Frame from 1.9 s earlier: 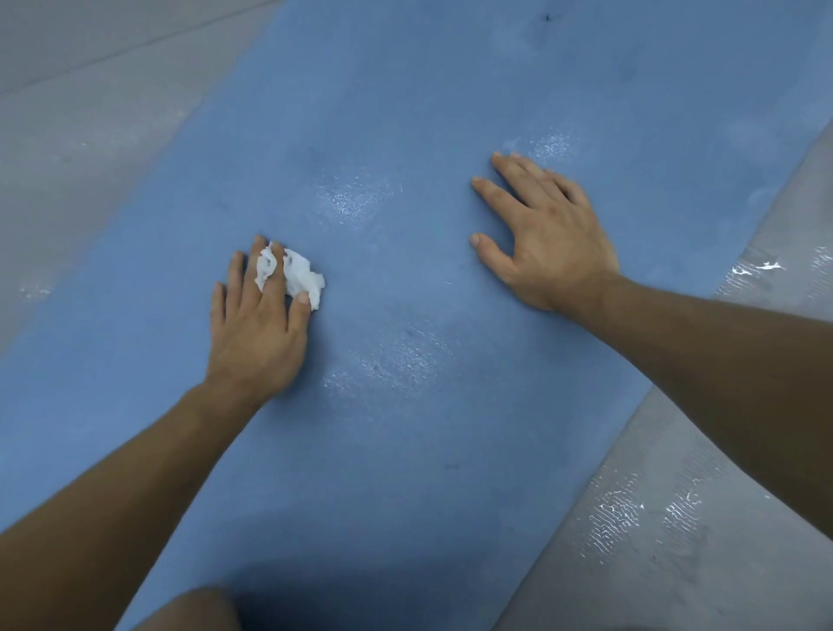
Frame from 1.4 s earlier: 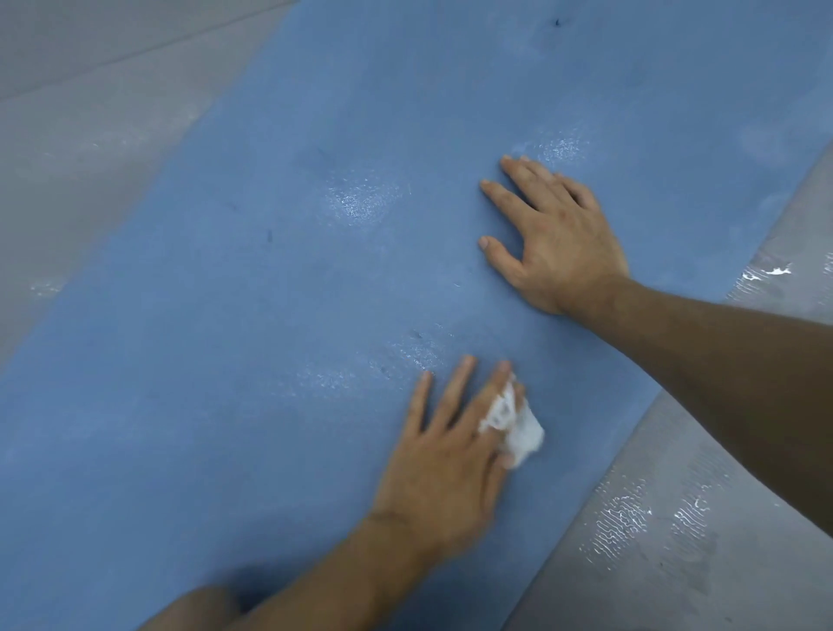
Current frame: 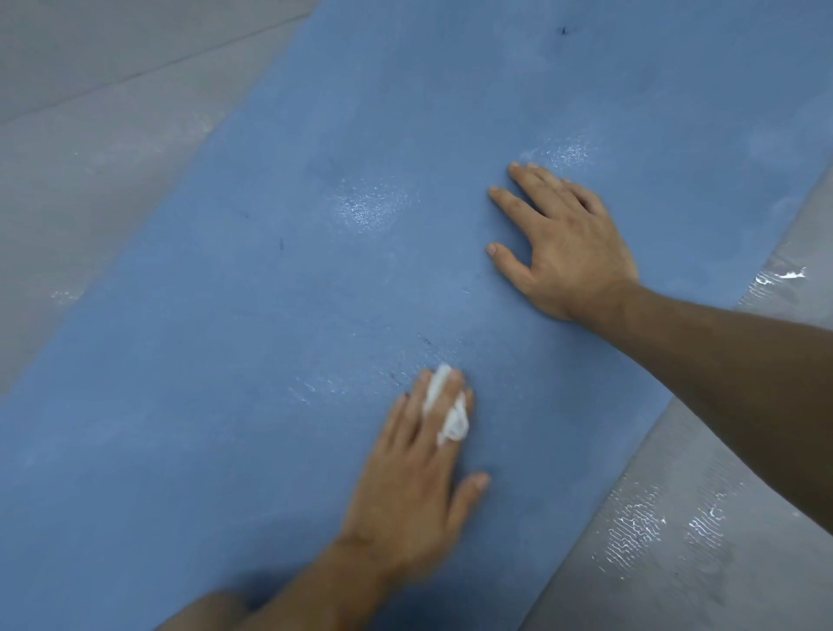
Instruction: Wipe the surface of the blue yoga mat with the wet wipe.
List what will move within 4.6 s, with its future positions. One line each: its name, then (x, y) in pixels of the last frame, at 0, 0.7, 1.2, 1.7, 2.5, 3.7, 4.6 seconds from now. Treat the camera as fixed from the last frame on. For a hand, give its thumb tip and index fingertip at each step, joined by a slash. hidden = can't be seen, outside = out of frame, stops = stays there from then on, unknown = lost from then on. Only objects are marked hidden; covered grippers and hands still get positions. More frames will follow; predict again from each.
white wet wipe: (448, 407) (353, 341) (320, 280) (503, 418) (271, 285) (555, 530) (284, 213)
left hand: (479, 467)/(466, 391) (355, 378)/(343, 319) (359, 327)/(334, 268) (533, 499)/(513, 409) (286, 328)/(262, 276) (515, 549)/(540, 519) (308, 243)/(281, 201)

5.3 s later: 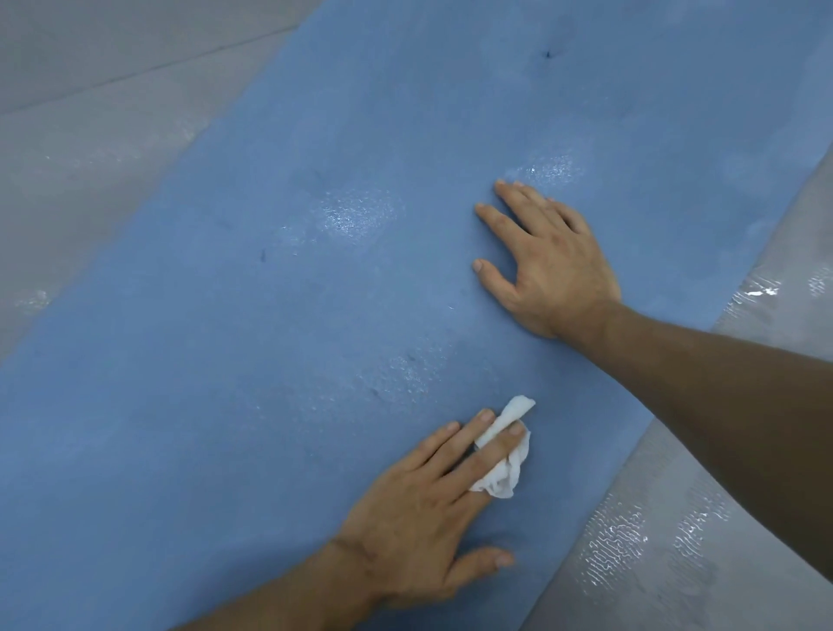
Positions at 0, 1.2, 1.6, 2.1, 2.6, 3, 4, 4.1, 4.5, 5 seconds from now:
white wet wipe: (505, 449) (285, 169) (284, 168) (313, 160) (523, 280) (347, 160) (466, 181) (432, 150) (296, 60) (393, 186)
left hand: (505, 540)/(508, 445) (296, 205)/(275, 163) (296, 203)/(275, 161) (342, 193)/(303, 152) (533, 314)/(519, 301) (350, 194)/(334, 161) (456, 215)/(444, 172) (421, 181)/(408, 142) (302, 84)/(276, 65) (423, 231)/(393, 185)
right hand: (483, 255)/(489, 204) (483, 246)/(481, 193) (479, 94)/(480, 58) (483, 101)/(485, 56) (483, 102)/(485, 54) (485, 99)/(486, 51) (491, 95)/(488, 52) stops

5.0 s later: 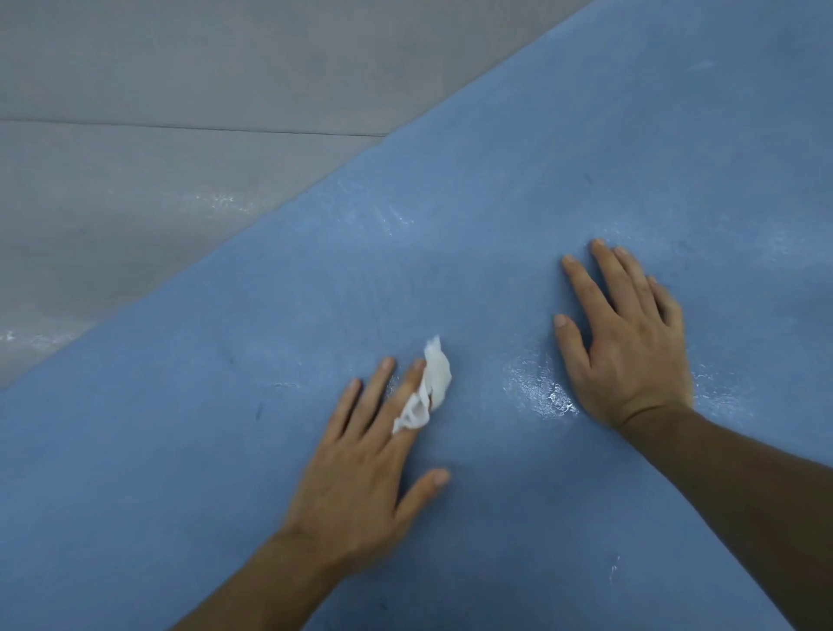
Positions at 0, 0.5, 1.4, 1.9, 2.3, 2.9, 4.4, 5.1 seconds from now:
white wet wipe: (427, 386) (358, 300) (430, 439) (274, 289) (426, 384) (528, 412) (545, 322) (517, 406)
left hand: (443, 463)/(428, 381) (354, 339)/(336, 282) (439, 521)/(425, 437) (271, 327)/(248, 279) (441, 460)/(424, 375) (501, 442)/(516, 393) (412, 294)/(412, 242) (424, 301)/(412, 241)
right hand: (572, 313)/(582, 257) (571, 312)/(583, 256) (569, 312)/(582, 257) (569, 312)/(583, 256) (568, 311)/(582, 256) (569, 313)/(584, 256) (528, 398)/(556, 327) (520, 510)/(534, 417)

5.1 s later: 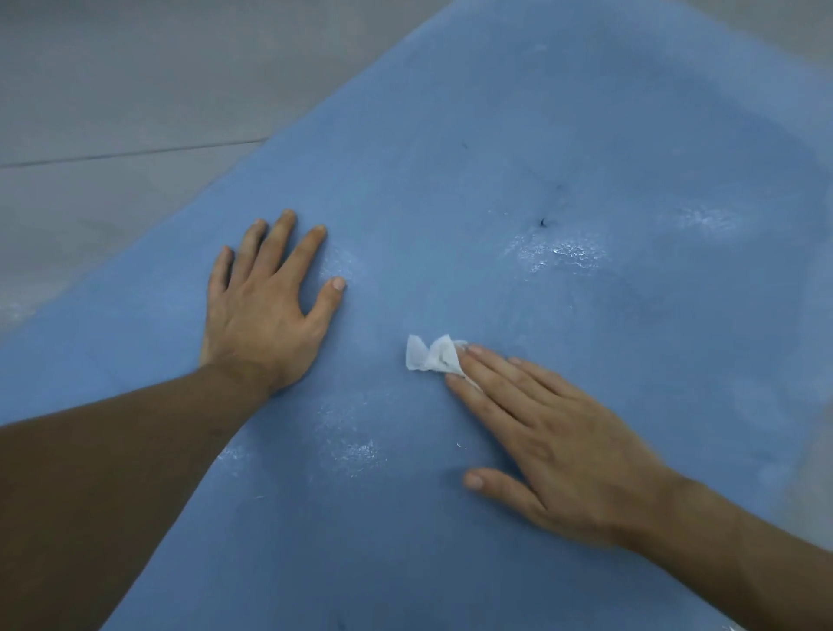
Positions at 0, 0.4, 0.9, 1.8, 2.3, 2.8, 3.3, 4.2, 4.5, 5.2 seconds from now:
white wet wipe: (442, 356) (564, 200) (445, 374) (483, 376) (571, 347) (524, 443) (537, 368) (544, 484) (638, 365) (710, 357)
left hand: (330, 277)/(310, 226) (332, 277)/(308, 226) (331, 278)/(308, 226) (336, 278)/(309, 223) (333, 275)/(306, 223) (334, 276)/(305, 223) (335, 276)/(309, 225) (340, 279)/(305, 223) (355, 294)/(326, 232) (371, 336)/(376, 261)
right hand: (467, 461)/(463, 366) (536, 261)/(568, 208) (470, 504)/(461, 390) (509, 502)/(504, 388) (572, 435)/(592, 353) (541, 592)/(540, 456) (547, 455)/(563, 367) (580, 573)/(574, 476) (634, 454)/(652, 376) (710, 430)/(723, 367)

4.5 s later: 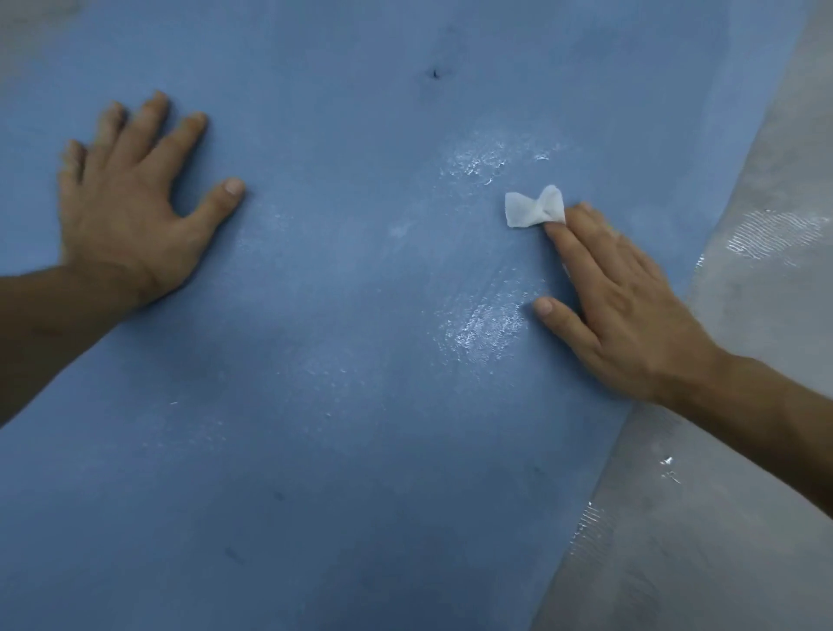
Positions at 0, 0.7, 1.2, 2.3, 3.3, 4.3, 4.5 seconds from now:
white wet wipe: (540, 209) (610, 191) (408, 351) (392, 106) outside outside outside
left hand: (234, 181)/(188, 115) (260, 224)/(252, 141) (258, 217)/(252, 140) (250, 206)/(248, 139) (239, 197)/(218, 124) (247, 209)/(215, 122) (245, 206)/(219, 121)
right hand: (540, 295)/(557, 222) (610, 261)/(624, 201) (446, 429)/(428, 346) (410, 176)/(408, 110) outside (117, 33)/outside (169, 8)/outside

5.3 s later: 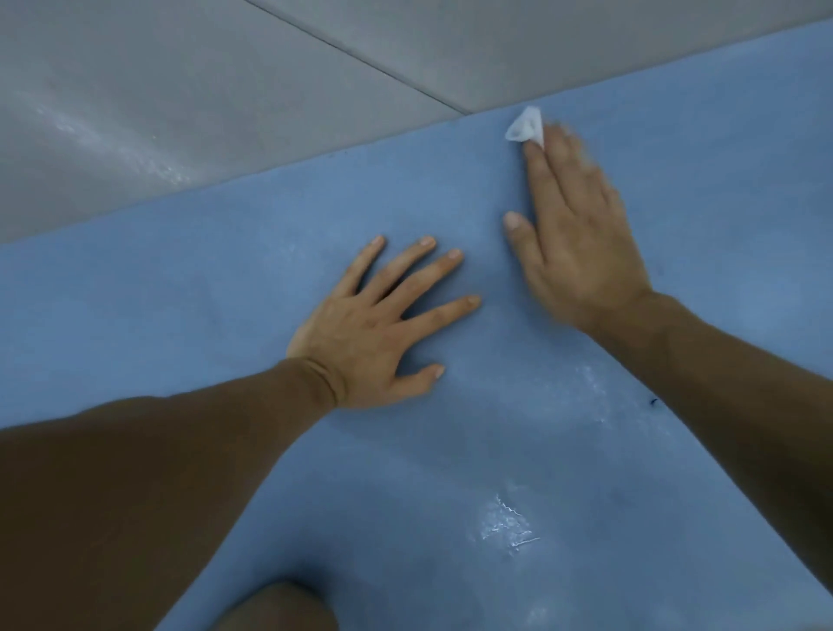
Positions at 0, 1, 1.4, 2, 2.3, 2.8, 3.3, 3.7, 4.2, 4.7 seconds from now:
white wet wipe: (528, 129) (689, 64) (560, 137) (659, 164) (613, 381) (684, 283) (663, 446) (800, 292) (705, 437) (766, 333)
left hand: (438, 350)/(466, 282) (433, 343)/(464, 280) (435, 347)/(469, 283) (462, 330)/(447, 271) (528, 407)/(502, 356) (548, 427)/(512, 379) (550, 432)/(519, 388) (550, 435)/(517, 391) (554, 435)/(516, 392) (556, 440)/(515, 396)
right hand: (517, 207)/(544, 132) (664, 135)/(698, 59) (561, 212)/(572, 132) (642, 239)/(646, 156) (643, 448)/(598, 391) (661, 367)/(637, 282) (697, 512)/(656, 449) (740, 377)/(728, 292) (713, 523)/(676, 436) (744, 403)/(719, 327)

